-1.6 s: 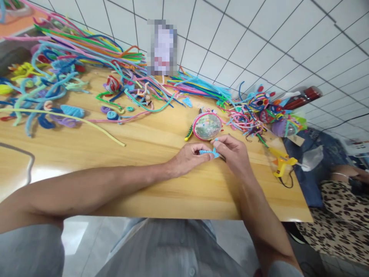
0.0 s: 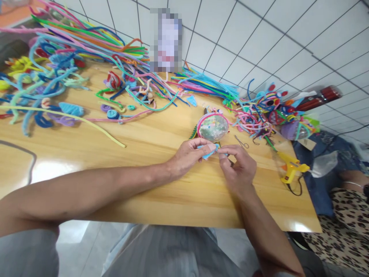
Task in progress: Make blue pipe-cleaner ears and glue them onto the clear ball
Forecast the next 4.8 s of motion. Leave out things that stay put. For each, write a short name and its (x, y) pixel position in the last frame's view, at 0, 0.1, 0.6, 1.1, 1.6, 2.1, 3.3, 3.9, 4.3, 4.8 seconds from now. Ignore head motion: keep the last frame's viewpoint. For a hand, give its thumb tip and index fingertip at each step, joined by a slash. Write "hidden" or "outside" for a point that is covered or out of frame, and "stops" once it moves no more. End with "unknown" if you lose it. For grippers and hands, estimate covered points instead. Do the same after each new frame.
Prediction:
light blue triangular pipe-cleaner ear: (210, 152) (210, 152) (210, 152) (213, 154) (215, 158) (213, 162) (208, 160) (209, 161) (205, 156) (209, 156)
left hand: (220, 145)/(213, 150) (221, 146)/(214, 149) (221, 148)/(214, 151) (223, 149)/(216, 152) (225, 157)/(218, 159) (225, 162)/(218, 160) (221, 163)/(216, 162) (220, 164)/(216, 166) (217, 158)/(212, 163) (219, 149)/(216, 153)
right hand: (222, 154)/(217, 153) (221, 153)/(216, 153) (220, 153)/(215, 154) (219, 151)/(219, 149) (219, 153)/(218, 146) (216, 155)/(215, 147) (216, 153)/(215, 155) (214, 155)/(213, 157) (213, 155)/(211, 156) (220, 151)/(216, 152)

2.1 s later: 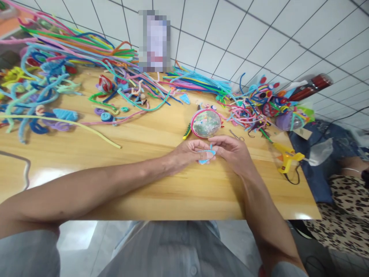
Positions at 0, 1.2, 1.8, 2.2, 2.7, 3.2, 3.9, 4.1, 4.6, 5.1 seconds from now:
light blue triangular pipe-cleaner ear: (207, 156) (203, 155) (204, 156) (200, 151) (203, 151) (204, 153) (209, 153) stops
left hand: (218, 155)/(212, 154) (215, 157)/(211, 156) (214, 157)/(211, 160) (211, 152)/(207, 157) (211, 142)/(209, 147) (212, 145)/(209, 146) (213, 147)/(207, 147) (212, 145)/(204, 146) (213, 145)/(207, 145) (214, 147)/(208, 143)
right hand: (209, 149)/(209, 141) (210, 148)/(210, 149) (208, 149)/(207, 151) (207, 149)/(205, 151) (213, 145)/(209, 146) (214, 145)/(210, 147) (213, 144)/(214, 146) (212, 145)/(208, 146) (214, 144)/(212, 144) (211, 147)/(208, 146)

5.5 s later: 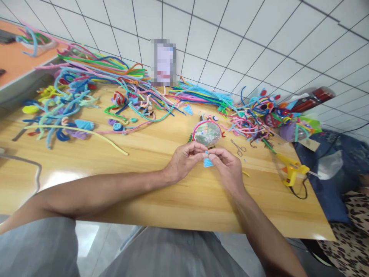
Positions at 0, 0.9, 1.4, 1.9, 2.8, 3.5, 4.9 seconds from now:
light blue triangular pipe-cleaner ear: (208, 162) (213, 158) (211, 159) (217, 161) (215, 169) (215, 170) (220, 178)
left hand: (213, 156)/(207, 152) (211, 155)/(206, 157) (206, 150)/(206, 159) (208, 155)/(212, 160) (216, 160)/(209, 162) (216, 161)/(208, 164) (208, 161)/(205, 168)
right hand: (209, 155)/(207, 154) (210, 156)/(208, 156) (212, 155)/(211, 159) (213, 156)/(212, 161) (211, 160)/(213, 163) (211, 161)/(214, 164) (216, 176)/(214, 174)

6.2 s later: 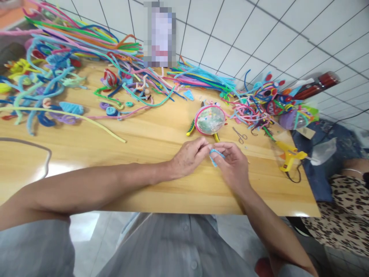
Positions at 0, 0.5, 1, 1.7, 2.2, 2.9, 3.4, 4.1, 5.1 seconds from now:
light blue triangular pipe-cleaner ear: (215, 156) (221, 158) (213, 155) (213, 151) (213, 144) (217, 149) (217, 147) (235, 134) (238, 133)
light blue triangular pipe-cleaner ear: (189, 95) (189, 95) (189, 95) (189, 95) (189, 95) (189, 95) (189, 95) (190, 96) (209, 119)
left hand: (212, 147)/(204, 154) (217, 149)/(213, 154) (215, 147)/(210, 153) (215, 150)/(208, 155) (215, 149)/(205, 153) (216, 155)/(209, 159) (215, 153)/(208, 157) (190, 89)/(193, 91) (222, 121)/(222, 105)
right hand: (211, 152)/(214, 146) (219, 146)/(212, 146) (214, 153)/(214, 155) (214, 150)/(214, 151) (215, 148)/(216, 152) (218, 151)/(219, 154) (214, 151)/(215, 153) (236, 135)/(234, 138) (242, 135)/(234, 136)

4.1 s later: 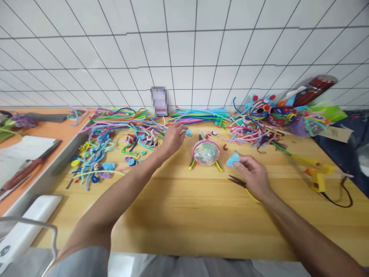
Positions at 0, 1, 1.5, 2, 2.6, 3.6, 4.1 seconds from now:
light blue triangular pipe-cleaner ear: (233, 160) (229, 163) (228, 145) (214, 138) (218, 142) (220, 146) (224, 149)
light blue triangular pipe-cleaner ear: (189, 132) (204, 152) (215, 140) (210, 139) (213, 148) (213, 143) (220, 148)
left hand: (184, 131)/(188, 131) (207, 159)/(206, 144) (221, 150)/(217, 143) (214, 135)/(215, 136) (216, 142)/(214, 144) (222, 151)/(221, 141) (217, 153)/(227, 143)
right hand: (234, 161)/(234, 163) (232, 165)/(228, 165) (231, 145)/(232, 143) (217, 139)/(220, 138) (220, 145)/(219, 134) (222, 138)/(222, 138) (222, 137)/(223, 138)

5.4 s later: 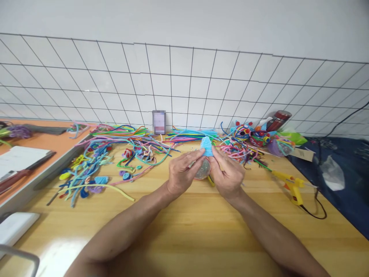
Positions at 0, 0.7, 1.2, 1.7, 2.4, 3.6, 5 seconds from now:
light blue triangular pipe-cleaner ear: (206, 146) (203, 152) (203, 155) (203, 156) (219, 160) (227, 190) (217, 193)
light blue triangular pipe-cleaner ear: (205, 148) (202, 154) (201, 157) (200, 158) (208, 171) (219, 201) (219, 207)
left hand: (204, 160)/(206, 154) (204, 150)/(202, 145) (199, 145)/(203, 147) (204, 152)/(201, 155) (213, 157)/(211, 167) (227, 203)/(226, 201) (219, 194)/(211, 204)
right hand: (211, 158)/(207, 147) (208, 158)/(205, 147) (209, 159)/(204, 151) (209, 160)/(204, 154) (221, 162)/(223, 165) (230, 195)/(232, 207) (220, 200)/(220, 203)

